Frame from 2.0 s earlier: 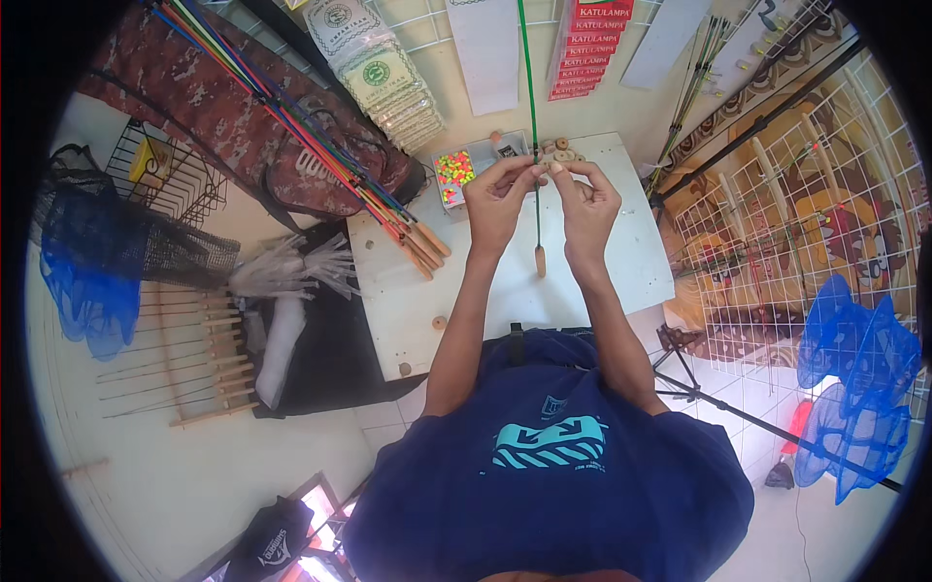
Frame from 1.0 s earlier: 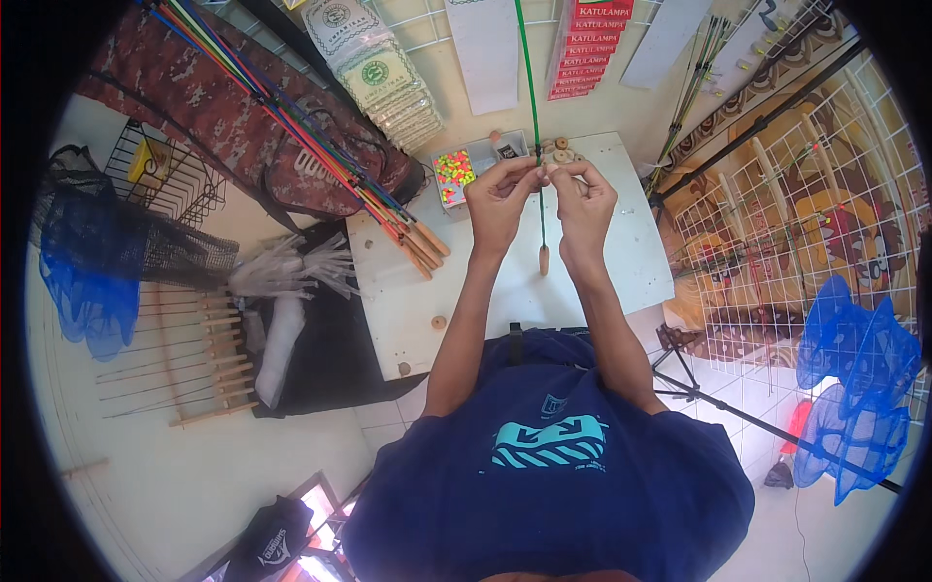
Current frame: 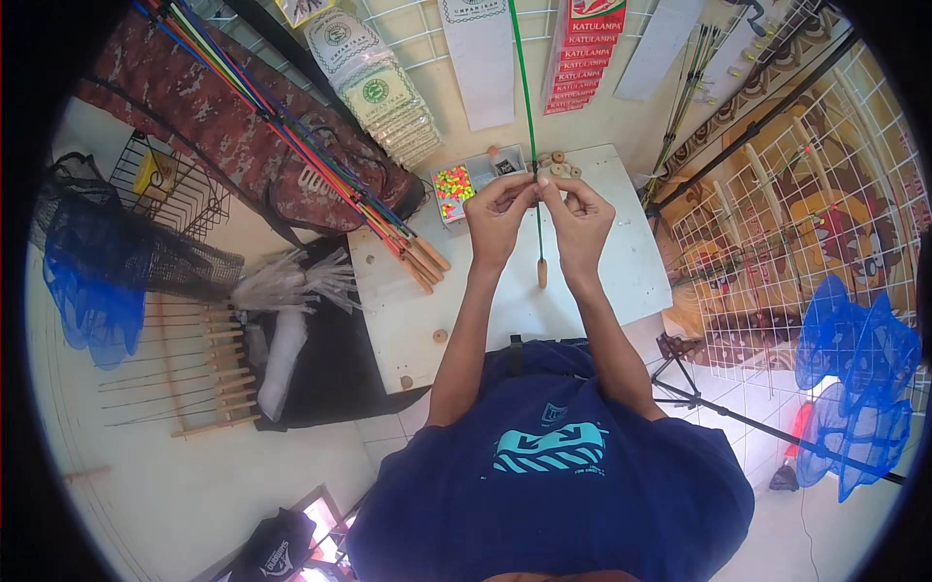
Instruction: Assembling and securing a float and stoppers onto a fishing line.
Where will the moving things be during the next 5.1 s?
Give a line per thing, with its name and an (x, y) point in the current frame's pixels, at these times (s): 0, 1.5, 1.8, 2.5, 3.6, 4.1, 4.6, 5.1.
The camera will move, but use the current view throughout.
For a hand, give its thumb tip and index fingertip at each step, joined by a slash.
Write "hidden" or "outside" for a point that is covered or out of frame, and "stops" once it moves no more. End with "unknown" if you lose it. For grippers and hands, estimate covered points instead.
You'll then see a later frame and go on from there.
green fishing rod with wooden handle: (529, 111) (535, 110) (537, 111) (539, 110) (543, 69) (567, 58) (573, 58) (581, 57)
left hand: (535, 188)/(533, 174) (536, 193)/(536, 178) (536, 192)/(537, 178) (540, 195)/(539, 179) (546, 192)/(547, 182) (556, 202)/(554, 192) (559, 204)/(559, 195) (564, 206)/(560, 195)
right hand: (545, 182)/(543, 179) (540, 190)/(543, 183) (541, 188)/(544, 186) (541, 177)/(545, 162) (610, 50)/(609, 40) (578, 31)/(586, 26) (583, 25)/(601, 13) (589, 28)/outside

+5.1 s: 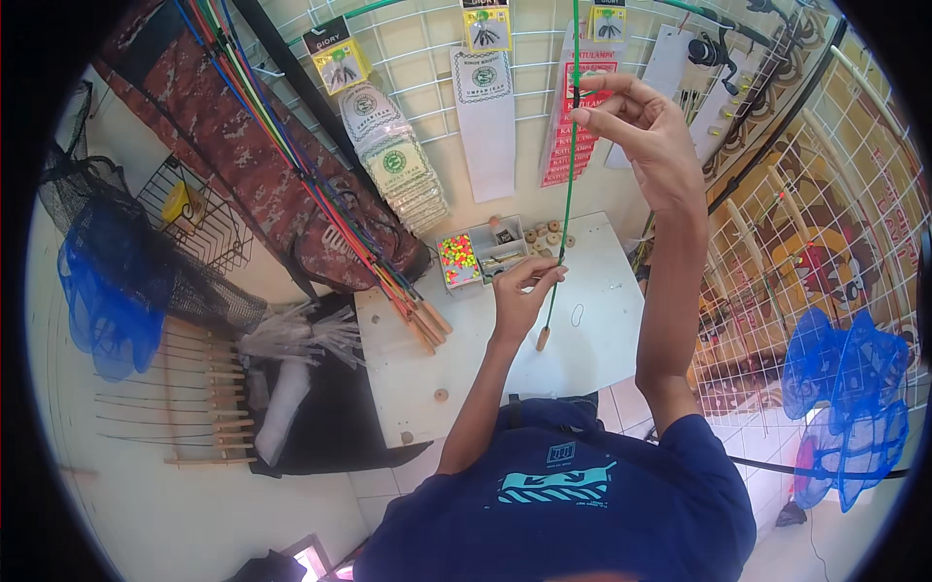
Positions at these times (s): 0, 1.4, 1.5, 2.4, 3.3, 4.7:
green fishing rod with wooden handle: (574, 138) (601, 246) (604, 244) (580, 231) (596, 230) (531, 289)
left hand: (559, 273)/(556, 263) (502, 322)/(508, 307) (497, 326)/(503, 311) (404, 353)/(404, 347) (412, 356)/(414, 346) (374, 378)/(373, 372)
right hand: (580, 118)/(578, 86) (711, 201)/(700, 190) (702, 202)/(692, 192) (647, 201)/(640, 200) (680, 189)/(677, 181) (637, 239)/(635, 239)

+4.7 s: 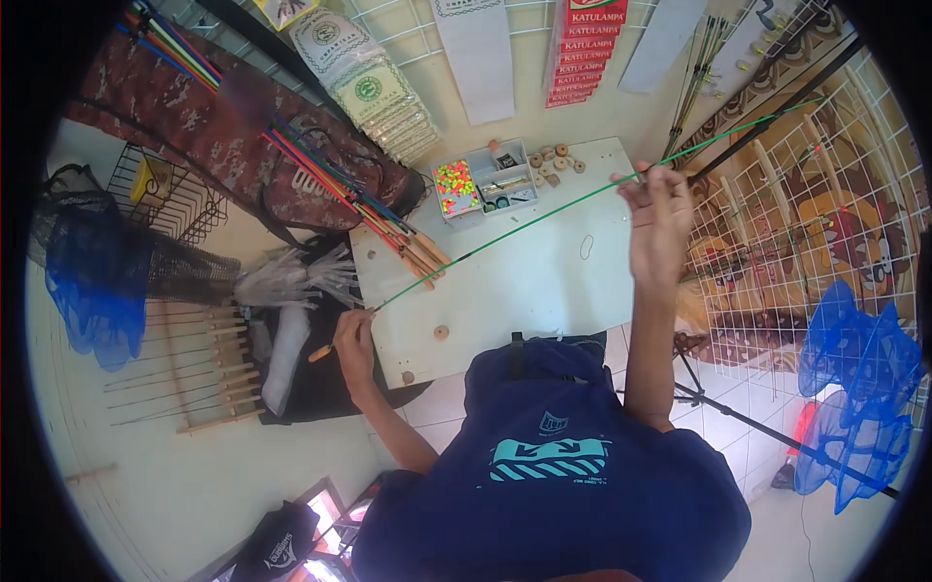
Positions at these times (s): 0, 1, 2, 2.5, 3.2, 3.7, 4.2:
green fishing rod with wooden handle: (532, 223) (588, 218) (623, 202) (622, 203) stops
left hand: (368, 321)/(366, 314) (587, 222)/(588, 202) (579, 222)/(579, 220) (579, 224)/(577, 224) (576, 225)/(575, 220) stops
right hand: (656, 173)/(653, 172) (618, 210)/(613, 211) (727, 160)/(721, 153) (726, 159)/(721, 152) (728, 162)/(726, 150) (723, 165)/(718, 145) (713, 163)/(712, 148)

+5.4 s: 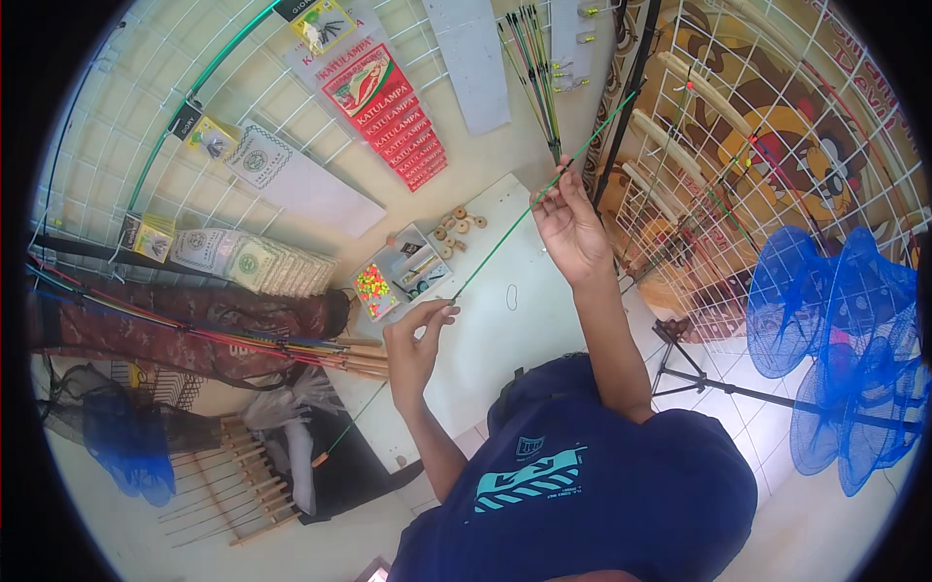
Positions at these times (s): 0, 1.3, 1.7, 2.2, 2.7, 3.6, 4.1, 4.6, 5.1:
left hand: (446, 308)/(447, 302) (450, 313)/(451, 308) (448, 318)/(451, 314) (462, 268)/(456, 242) (526, 236)/(525, 228) (529, 235)/(525, 229) unknown
right hand: (570, 178)/(563, 160) (565, 203)/(556, 181) (564, 195)/(557, 177) (553, 194)/(555, 180) (555, 205)/(564, 181) (630, 145)/(625, 138) (652, 98)/(642, 86) stops

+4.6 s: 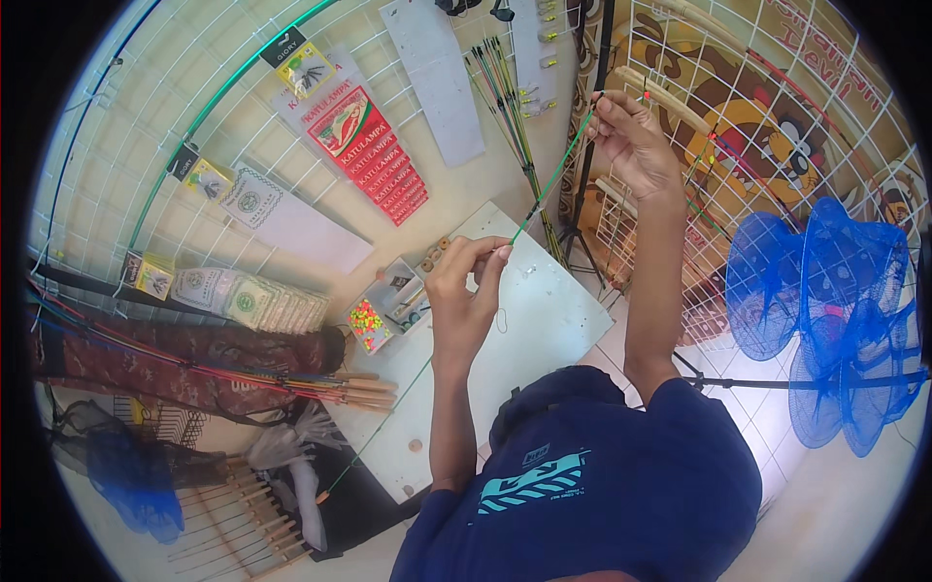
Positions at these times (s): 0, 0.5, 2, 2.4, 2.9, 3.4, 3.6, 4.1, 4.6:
green fishing rod with wooden handle: (469, 303) (469, 301) (424, 335) (432, 386) (435, 388) (462, 380) stops
right hand: (604, 104)/(596, 97) (609, 108)/(599, 97) (644, 151)/(649, 148) (572, 215)/(564, 199) (575, 236)/(571, 229) (575, 253)/(587, 244) (583, 255)/(590, 250) (572, 272)/(570, 266) (570, 277)/(571, 261)

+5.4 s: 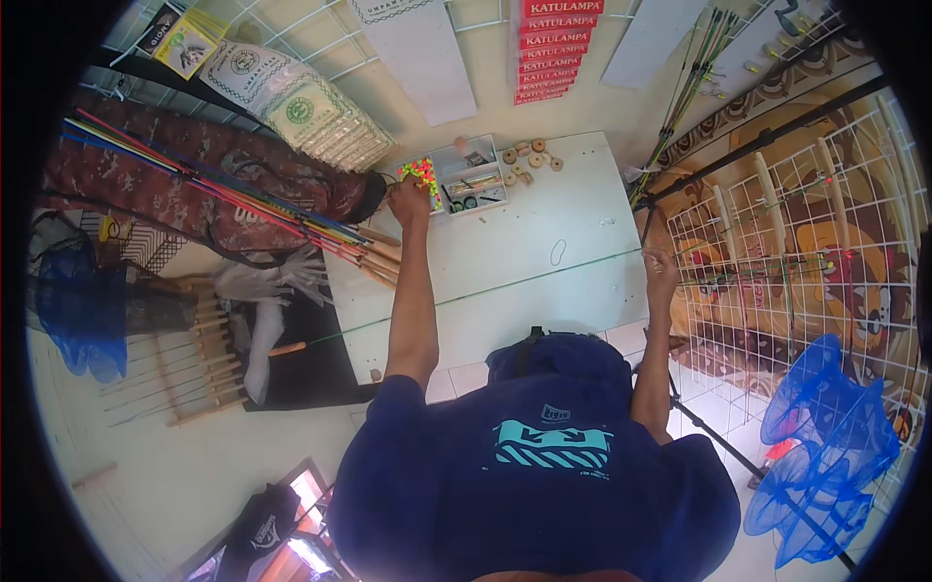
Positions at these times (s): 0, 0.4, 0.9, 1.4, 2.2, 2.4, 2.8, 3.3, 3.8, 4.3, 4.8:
small orange-red float bead: hidden hidden (417, 180) (503, 253) (621, 258) (630, 257) (633, 254) (635, 255) (636, 257) stops
left hand: (424, 184)/(419, 184) (429, 187)/(429, 182) (427, 185)/(425, 183) (502, 254)/(500, 248) (624, 262)/(622, 256) (630, 259)/(628, 252) (629, 255)/(630, 249) (631, 256)/(630, 255) stops

